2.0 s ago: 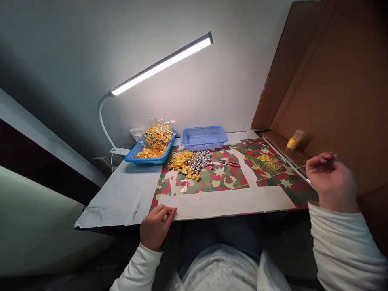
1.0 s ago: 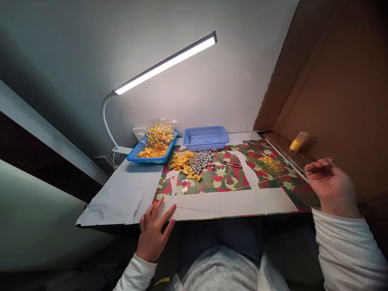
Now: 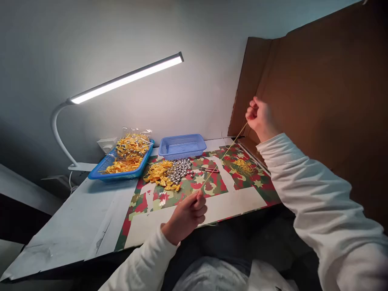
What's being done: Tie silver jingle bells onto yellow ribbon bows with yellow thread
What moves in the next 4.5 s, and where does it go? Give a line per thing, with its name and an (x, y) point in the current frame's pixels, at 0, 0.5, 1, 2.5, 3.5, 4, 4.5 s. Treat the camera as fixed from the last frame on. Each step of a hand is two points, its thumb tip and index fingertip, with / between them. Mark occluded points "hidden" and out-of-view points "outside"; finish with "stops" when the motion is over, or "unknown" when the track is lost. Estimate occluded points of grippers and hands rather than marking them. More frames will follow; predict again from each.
long yellow thread: (225, 154) (208, 175) (224, 165) (214, 180) (198, 205) (204, 192) (206, 182)
left hand: (202, 191)/(199, 202) (141, 215)/(163, 223) (200, 218)/(213, 211) (188, 216)/(198, 220) (193, 204)/(196, 214) (189, 171)/(190, 181) (202, 162)/(201, 170)

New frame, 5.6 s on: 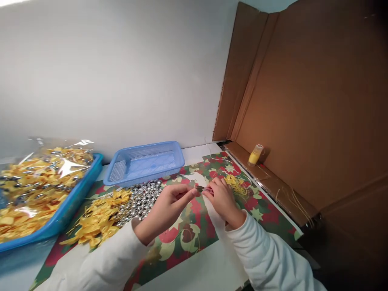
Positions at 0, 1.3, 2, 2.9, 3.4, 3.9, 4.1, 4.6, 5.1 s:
long yellow thread: (195, 230) (158, 265) (166, 276) (157, 278) (159, 277) (157, 280) (157, 281) (158, 279) (158, 278)
red thread snips: (206, 190) (193, 211) stops
left hand: (199, 191)/(197, 204) (153, 243)/(155, 262) (167, 249)/(166, 263) (151, 238)/(150, 259) (157, 244)/(153, 264) (156, 248)/(142, 273) (156, 250)/(142, 275) (155, 256)/(140, 277) (153, 252)/(141, 272)
right hand: (204, 190)/(207, 191) (159, 236)/(160, 241) (162, 240)/(162, 245) (155, 244)/(163, 246) (161, 236)/(163, 241) (160, 240)/(162, 245) (159, 241)/(163, 246) (158, 243)/(162, 251) (159, 240)/(158, 248)

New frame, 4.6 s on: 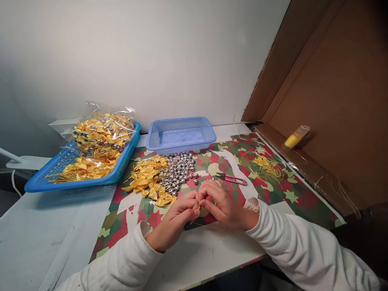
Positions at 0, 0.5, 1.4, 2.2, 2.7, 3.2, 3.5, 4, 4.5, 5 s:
left hand: (200, 209)/(189, 221) (197, 205)/(189, 218) (198, 201)/(190, 217) (200, 206)/(189, 221) (192, 197)/(181, 213) (185, 192)/(177, 208) (188, 193)/(180, 208) (192, 194)/(183, 209) (192, 192)/(183, 208) (187, 190)/(180, 204)
right hand: (200, 200)/(203, 207) (201, 198)/(200, 204) (203, 199)/(204, 203) (198, 206)/(202, 209) (202, 200)/(205, 206) (201, 203)/(205, 207) (206, 194)/(207, 197) (195, 199)/(197, 207) (193, 205)/(199, 211) (194, 208)/(198, 213)

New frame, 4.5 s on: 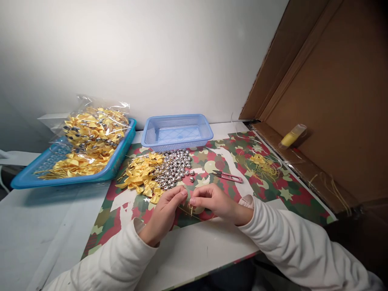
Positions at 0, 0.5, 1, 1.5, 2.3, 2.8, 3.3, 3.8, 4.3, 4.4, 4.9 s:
left hand: (187, 190)/(178, 205) (182, 187)/(175, 202) (181, 186)/(174, 201) (180, 186)/(174, 200) (199, 200)/(198, 199) (193, 192)/(186, 207) (192, 194)/(188, 209) (195, 196)/(191, 209) stops
right hand: (188, 203)/(194, 208) (188, 205)/(193, 211) (189, 207)/(193, 212) (188, 209)/(192, 214) (198, 208)/(203, 213) (200, 203)/(202, 210) (199, 204)/(202, 206) (194, 203)/(194, 199) (198, 197)/(199, 203) (199, 199)/(200, 202) (197, 196)/(194, 201)

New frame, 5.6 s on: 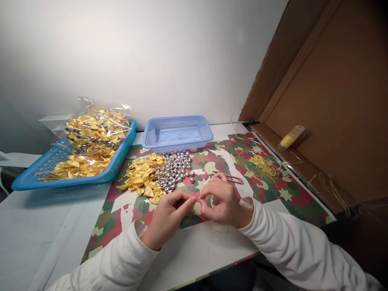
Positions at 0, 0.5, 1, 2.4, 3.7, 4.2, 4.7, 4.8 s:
long yellow thread: (204, 221) (205, 221) (204, 220) (201, 220) (203, 236) (211, 236) (217, 207) (220, 204)
red thread snips: (230, 179) (230, 179) hidden (197, 189) (224, 171) stops
left hand: (197, 198)/(195, 209) (196, 197)/(192, 209) (192, 194)/(186, 207) (180, 182)/(176, 194) (169, 176)/(165, 192) unknown
right hand: (205, 199)/(204, 204) (207, 199)/(207, 203) (214, 193)/(214, 197) (198, 186)/(201, 197) (198, 196)/(200, 200) (220, 150)/(228, 164) (256, 116)/(249, 127) (263, 110)/(254, 120)

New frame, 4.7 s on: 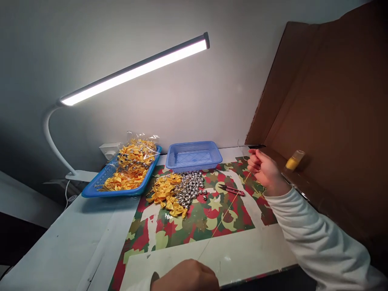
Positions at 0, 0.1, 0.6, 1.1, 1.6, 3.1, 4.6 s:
long yellow thread: (226, 212) (228, 209) (206, 210) (206, 210) (201, 215) (203, 218) (203, 218)
yellow ribbon bow: (178, 211) (178, 211) (181, 211) (195, 194) (204, 201) (204, 204) (204, 205)
left hand: outside outside (188, 214)/(185, 213) (194, 193)/(192, 195) (207, 206)/(201, 204) (202, 207)/(201, 198) (203, 207)/(202, 198)
right hand: (254, 145)/(251, 152) (259, 141)/(254, 147) (274, 146)/(271, 141) (213, 194)/(209, 199) (208, 199)/(205, 206) (210, 210)/(207, 214) (211, 210)/(208, 214)

